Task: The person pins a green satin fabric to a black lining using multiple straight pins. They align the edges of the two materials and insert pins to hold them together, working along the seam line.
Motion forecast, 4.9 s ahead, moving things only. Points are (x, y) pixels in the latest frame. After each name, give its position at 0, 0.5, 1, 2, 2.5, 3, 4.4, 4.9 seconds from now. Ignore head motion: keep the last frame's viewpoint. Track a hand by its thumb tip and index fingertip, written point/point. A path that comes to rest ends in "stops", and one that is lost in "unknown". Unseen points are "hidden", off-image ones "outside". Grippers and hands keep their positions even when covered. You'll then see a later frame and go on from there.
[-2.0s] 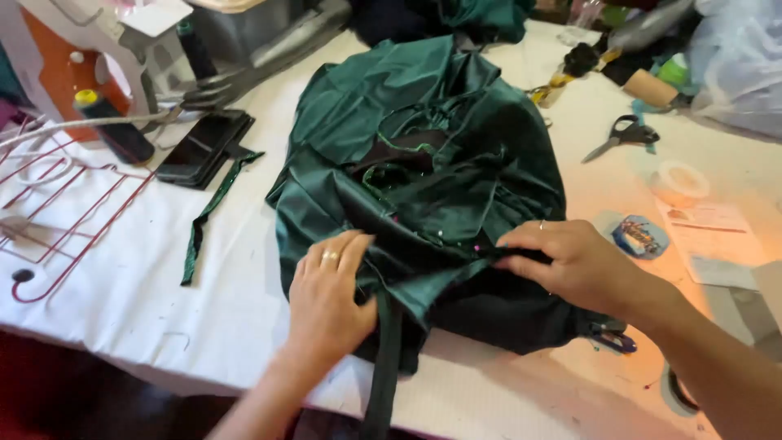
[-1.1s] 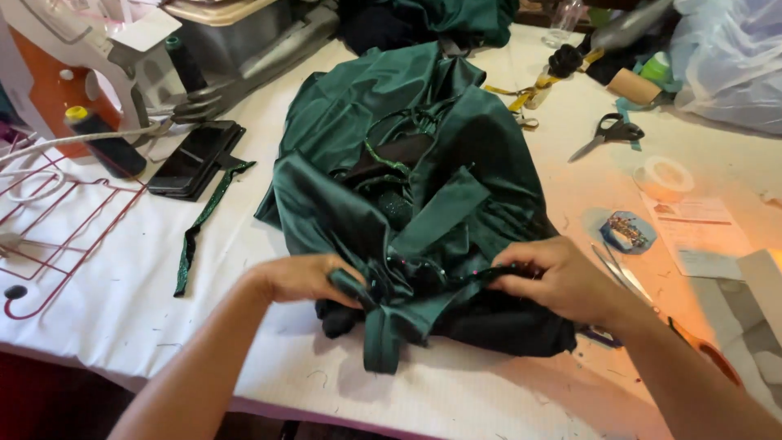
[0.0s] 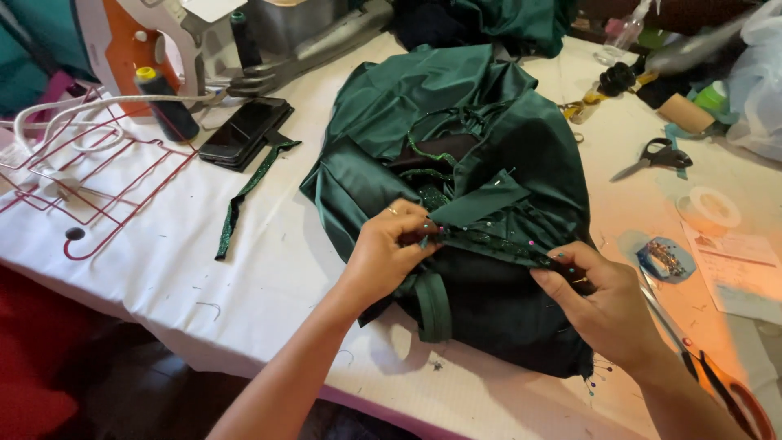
left hand: (438, 245)/(443, 232) (453, 206)/(448, 202) (460, 271)/(466, 265) (438, 244)/(428, 262) (433, 242)/(432, 260) (477, 316)/(448, 293) (449, 303)/(443, 302) (468, 310)/(464, 316)
right hand: (539, 273)/(546, 273) (556, 263)/(567, 258) (549, 301)/(554, 295) (546, 304)/(549, 291) (546, 301)/(551, 291) (553, 287)/(558, 287) (575, 287)/(572, 278) (505, 322)/(502, 290)

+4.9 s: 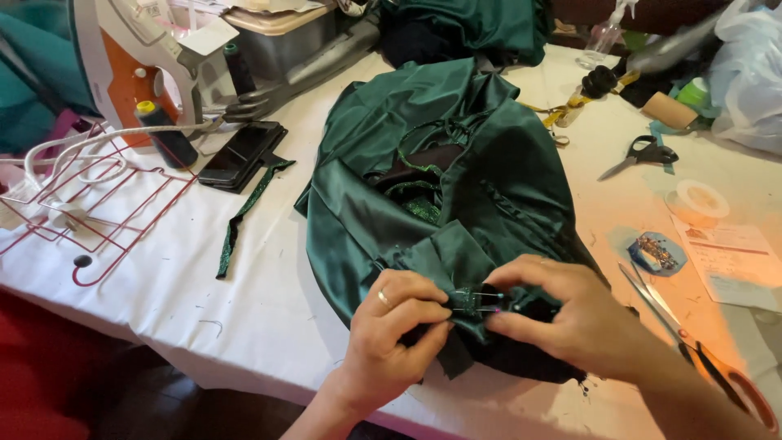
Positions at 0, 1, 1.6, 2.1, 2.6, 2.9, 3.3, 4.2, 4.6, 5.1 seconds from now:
left hand: (450, 311)/(446, 317) (456, 337)/(450, 338) (455, 348)/(451, 344) (454, 349)/(451, 349) (455, 351)/(452, 348) (453, 351)/(449, 349) (450, 347)/(445, 346) (426, 320)/(420, 326) (423, 319)/(419, 329) (435, 314)/(436, 296)
right hand: (490, 322)/(486, 292) (483, 301)/(498, 247) (479, 312)/(503, 272) (482, 333)/(508, 288) (476, 334)/(475, 297) (469, 321)/(470, 293) (469, 310)/(470, 299) (449, 331)/(441, 315) (440, 337)/(440, 313) (448, 311)/(439, 298)

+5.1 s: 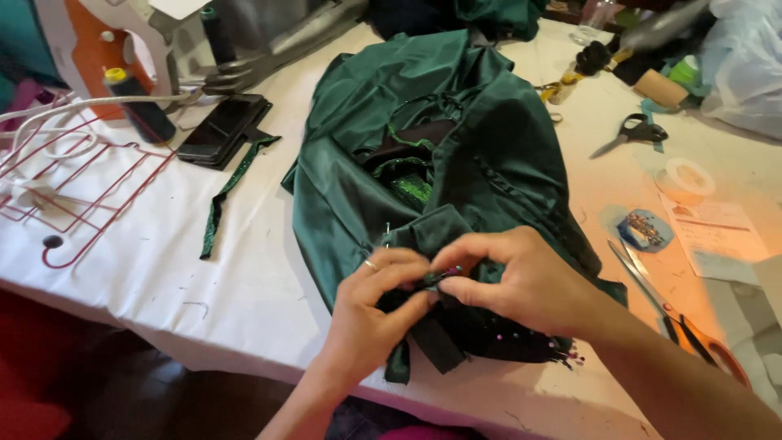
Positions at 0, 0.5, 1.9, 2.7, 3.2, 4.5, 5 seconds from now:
left hand: (432, 291)/(432, 273) (410, 275)/(413, 267) (450, 292)/(440, 294) (468, 314)/(453, 265) (470, 304)/(469, 281) (466, 291)/(468, 271) (469, 290)/(468, 270)
right hand: (445, 287)/(435, 275) (493, 297)/(498, 284) (484, 325)/(482, 296) (477, 294)/(477, 283) (481, 312)/(483, 295) (480, 297)/(479, 286) (473, 283)/(473, 280)

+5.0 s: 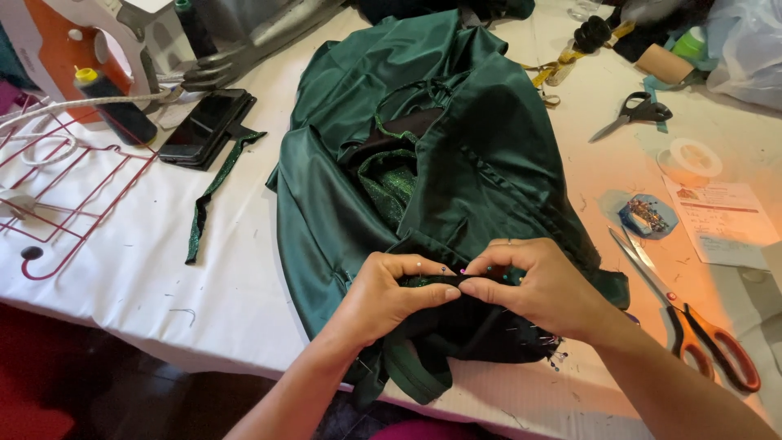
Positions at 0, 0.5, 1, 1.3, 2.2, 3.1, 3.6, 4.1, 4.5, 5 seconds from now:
ball-head straight pin: (462, 273) (462, 273) (447, 258) (449, 253) (430, 262) (424, 260) (421, 259) (419, 258) (415, 264) (381, 285)
left hand: (460, 292)/(459, 271) (453, 284)/(451, 268) (450, 273)/(448, 258) (453, 268)/(448, 252) (440, 272)/(440, 267) (437, 265)/(434, 254) (426, 263)/(428, 251) (434, 267)/(434, 256) (435, 268)/(431, 262) (435, 272)/(433, 268)
right hand: (464, 285)/(464, 280) (470, 295)/(461, 269) (458, 257)/(450, 254) (460, 243)/(457, 242) (447, 267)/(448, 259) (443, 276)/(431, 275) (442, 253)/(443, 258) (442, 247)/(436, 248) (433, 269)/(431, 241) (434, 286)/(435, 248)

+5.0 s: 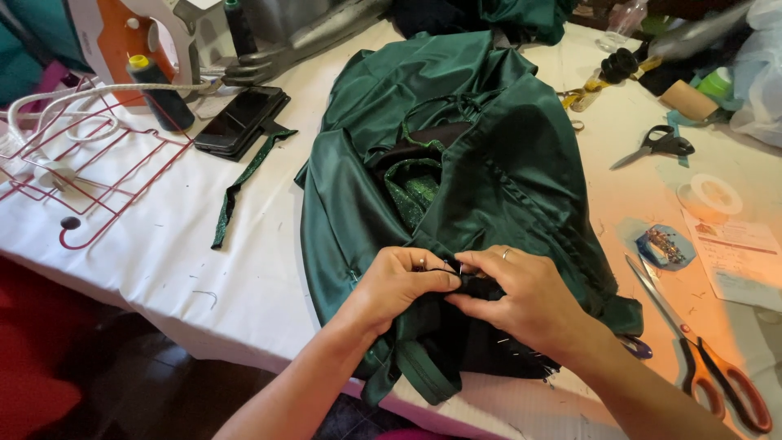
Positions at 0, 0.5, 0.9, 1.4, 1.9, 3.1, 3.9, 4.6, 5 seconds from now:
left hand: (456, 280)/(453, 275) (457, 276)/(452, 271) (439, 312)/(427, 252) (415, 310)/(408, 261) (414, 294)/(432, 293) (437, 315)/(420, 301) (437, 298)/(433, 246) (433, 284)/(432, 270) (430, 279)/(431, 277)
right hand: (454, 293)/(459, 256) (449, 300)/(458, 259) (470, 316)/(487, 306) (439, 314)/(442, 284) (450, 301)/(456, 297) (448, 293)/(445, 287) (452, 293)/(448, 283) (452, 304)/(441, 270) (429, 303)/(459, 240)

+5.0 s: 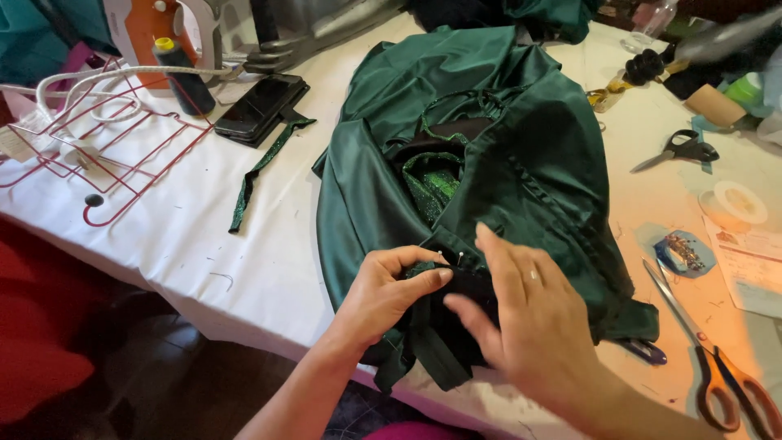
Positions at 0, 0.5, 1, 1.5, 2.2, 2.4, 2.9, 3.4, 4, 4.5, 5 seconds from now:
ball-head straight pin: (459, 259) (459, 259) (459, 259) (455, 260) (449, 260) (451, 257) (443, 267) (433, 269) (445, 260) stops
left hand: (450, 271)/(450, 270) (446, 281)/(448, 264) (442, 283)/(445, 259) (445, 278)/(444, 260) (444, 273)/(444, 268) (443, 276)/(445, 270) (440, 273)/(440, 272) (434, 271)/(437, 269) (435, 270)/(438, 258) (437, 273)/(436, 269) (438, 274)/(435, 272)
right hand: (449, 295)/(485, 232) (458, 259)/(450, 262) (461, 286)/(456, 281) (459, 281)/(455, 272) (467, 243)/(458, 252) (472, 248)/(473, 247) (456, 273)/(459, 265) (455, 281)/(438, 272) (455, 250)/(450, 251) (437, 300)/(441, 250) (442, 298)/(442, 255)

